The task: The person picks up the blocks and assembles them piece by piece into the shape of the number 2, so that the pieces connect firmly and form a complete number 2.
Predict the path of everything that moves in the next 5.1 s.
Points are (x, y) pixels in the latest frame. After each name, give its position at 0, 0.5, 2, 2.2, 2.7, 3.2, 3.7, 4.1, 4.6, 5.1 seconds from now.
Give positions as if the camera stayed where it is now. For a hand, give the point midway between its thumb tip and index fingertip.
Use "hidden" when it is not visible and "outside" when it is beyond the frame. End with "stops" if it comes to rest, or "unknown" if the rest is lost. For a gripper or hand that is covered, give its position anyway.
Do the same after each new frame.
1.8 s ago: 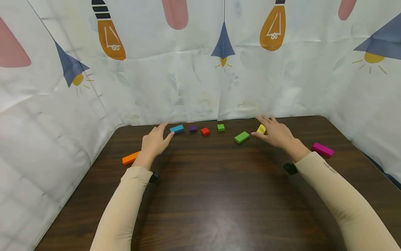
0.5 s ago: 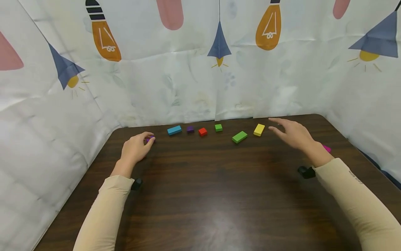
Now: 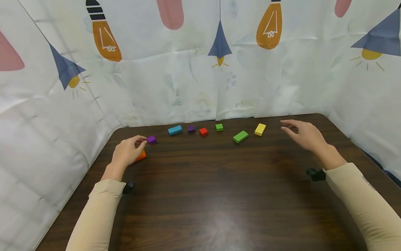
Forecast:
long orange block: (138, 158) (138, 158) (138, 156) (138, 156) (138, 157) (138, 157) (139, 156) (141, 158) (146, 159) (152, 160)
magenta block: (322, 148) (322, 148) (321, 146) (320, 147) (320, 146) (319, 146) (311, 143) (306, 144) (299, 146) (294, 149)
left hand: (138, 141) (133, 142) (134, 155) (134, 155) (133, 156) (134, 156) (137, 155) (140, 157) (145, 158) (149, 160)
right hand: (278, 126) (292, 126) (313, 142) (314, 143) (315, 144) (314, 145) (305, 143) (298, 144) (289, 147) (283, 150)

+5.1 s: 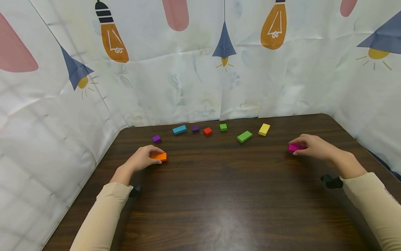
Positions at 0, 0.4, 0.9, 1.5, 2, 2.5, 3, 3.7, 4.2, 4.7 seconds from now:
long orange block: (157, 158) (161, 158) (168, 161) (171, 165) (175, 167) (179, 172) (181, 174) (183, 177) (188, 181) (192, 184)
magenta block: (298, 149) (293, 150) (288, 153) (284, 157) (281, 160) (277, 163) (275, 167) (269, 171) (264, 176) (260, 179)
left hand: (154, 158) (159, 159) (167, 163) (170, 167) (174, 170) (179, 176) (180, 178) (183, 182) (187, 187) (192, 188)
right hand: (288, 150) (283, 153) (277, 156) (273, 160) (270, 164) (267, 168) (265, 172) (259, 177) (254, 181) (251, 184)

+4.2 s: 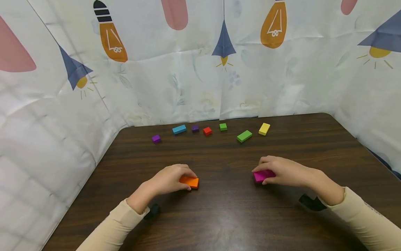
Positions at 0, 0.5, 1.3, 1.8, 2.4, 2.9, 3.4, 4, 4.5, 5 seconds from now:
long orange block: (187, 181) (191, 184) (197, 188) (201, 189) (206, 191) (211, 191) stops
magenta block: (264, 176) (260, 179) (253, 182) (250, 184) (247, 186) (244, 186) stops
left hand: (187, 187) (191, 188) (197, 192) (201, 193) (207, 195) (212, 195) (215, 192) (216, 193) (209, 193) (194, 193)
right hand: (254, 181) (251, 184) (244, 187) (240, 189) (236, 191) (234, 191) (232, 191) (231, 191) (233, 192) (242, 190)

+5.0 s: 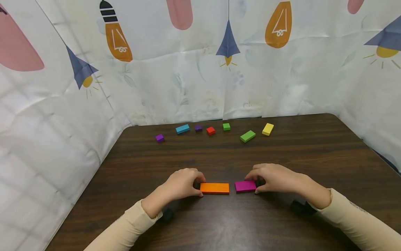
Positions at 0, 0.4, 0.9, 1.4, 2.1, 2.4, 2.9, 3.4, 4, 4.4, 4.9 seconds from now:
left hand: (197, 193) (197, 193) (197, 193) (198, 193) (198, 192) (199, 193) (199, 185) (203, 164) (216, 147) (223, 137) (230, 133)
right hand: (246, 190) (247, 192) (243, 192) (241, 191) (241, 192) (240, 192) (237, 187) (236, 190) stops

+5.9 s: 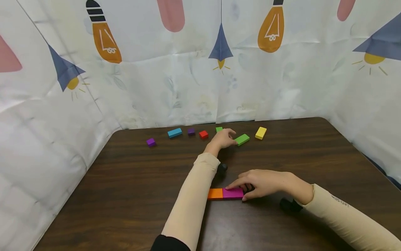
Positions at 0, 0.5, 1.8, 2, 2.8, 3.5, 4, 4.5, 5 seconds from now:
green rectangular block: (242, 139) (242, 139) (236, 133) (233, 132) (224, 136) (223, 140) (221, 145) (217, 149) (213, 153)
left hand: (232, 139) (238, 137) (231, 133) (228, 132) (219, 136) (218, 141) (216, 146) (211, 150) (208, 155)

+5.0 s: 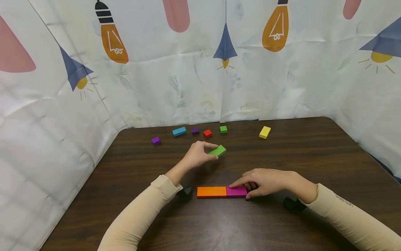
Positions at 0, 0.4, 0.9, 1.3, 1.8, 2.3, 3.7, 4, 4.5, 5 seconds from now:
green rectangular block: (217, 151) (215, 158) (212, 162) (211, 163) (209, 166) (208, 167) (208, 170) (208, 171) (208, 174) (207, 175)
left hand: (212, 153) (210, 159) (207, 163) (206, 165) (204, 167) (203, 169) (205, 168) (205, 170) (204, 172) (203, 174)

